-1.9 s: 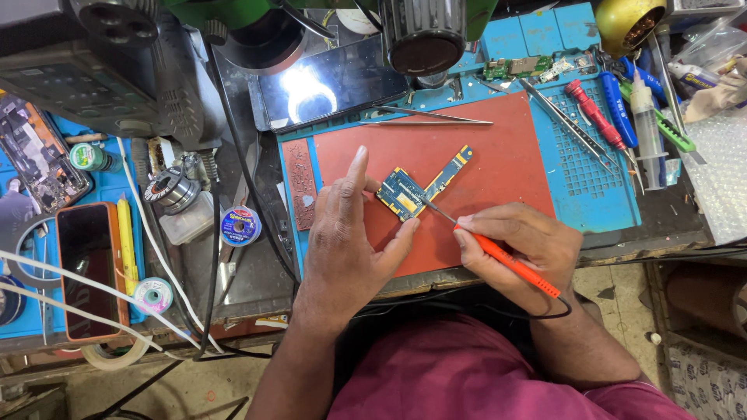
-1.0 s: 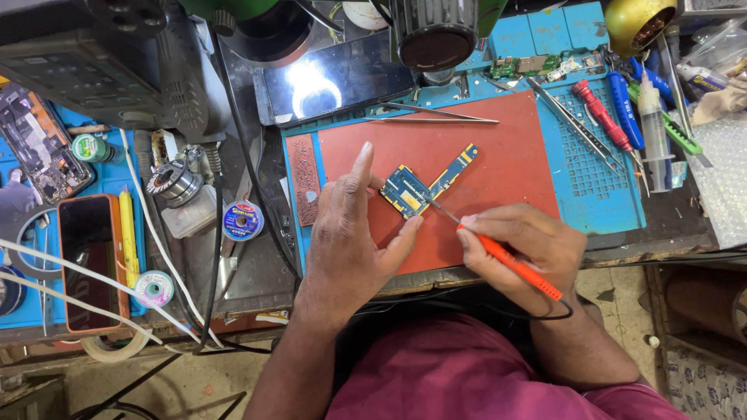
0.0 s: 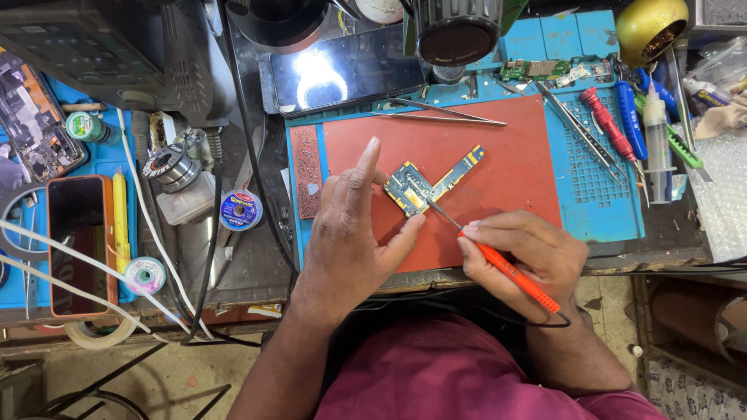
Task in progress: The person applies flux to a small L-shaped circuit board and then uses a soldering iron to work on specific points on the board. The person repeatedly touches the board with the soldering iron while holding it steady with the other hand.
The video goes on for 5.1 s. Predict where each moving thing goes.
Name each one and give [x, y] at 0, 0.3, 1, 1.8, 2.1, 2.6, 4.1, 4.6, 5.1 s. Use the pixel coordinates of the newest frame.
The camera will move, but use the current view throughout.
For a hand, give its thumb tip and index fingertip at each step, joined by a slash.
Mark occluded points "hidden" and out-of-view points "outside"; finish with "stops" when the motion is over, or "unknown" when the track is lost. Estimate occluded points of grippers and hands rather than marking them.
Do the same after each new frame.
right hand: [466, 243]/[476, 228] [467, 241]/[476, 226] [463, 244]/[473, 228] [461, 241]/[473, 230] [461, 241]/[470, 229] [460, 238]/[470, 224] [457, 234]/[464, 217] [456, 231]/[463, 216] [458, 227]/[465, 212]

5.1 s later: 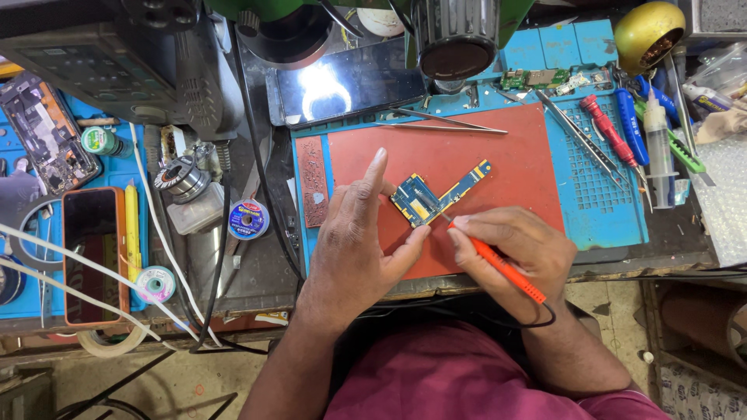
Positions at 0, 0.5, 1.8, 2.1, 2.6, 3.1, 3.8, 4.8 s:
L-shaped blue circuit board: [428, 202] [428, 201] [428, 205] [429, 205] [431, 206] [426, 198] [417, 184] [407, 176]
orange-handled soldering iron: [495, 260] [492, 262] [496, 260] [488, 266] [496, 261] [518, 257] [495, 235] [489, 243]
left hand: [424, 231]/[378, 149] [423, 232]/[378, 149] [422, 233]/[376, 150] [421, 235]/[378, 151] [422, 235]/[379, 150] [417, 227]/[369, 150] [411, 213]/[360, 128] [403, 204]/[351, 125]
right hand: [457, 234]/[464, 219] [453, 235]/[461, 223] [452, 238]/[459, 221] [451, 240]/[459, 225] [456, 239]/[464, 224] [471, 222]/[474, 211] [453, 212]/[458, 193] [452, 219]/[453, 201]

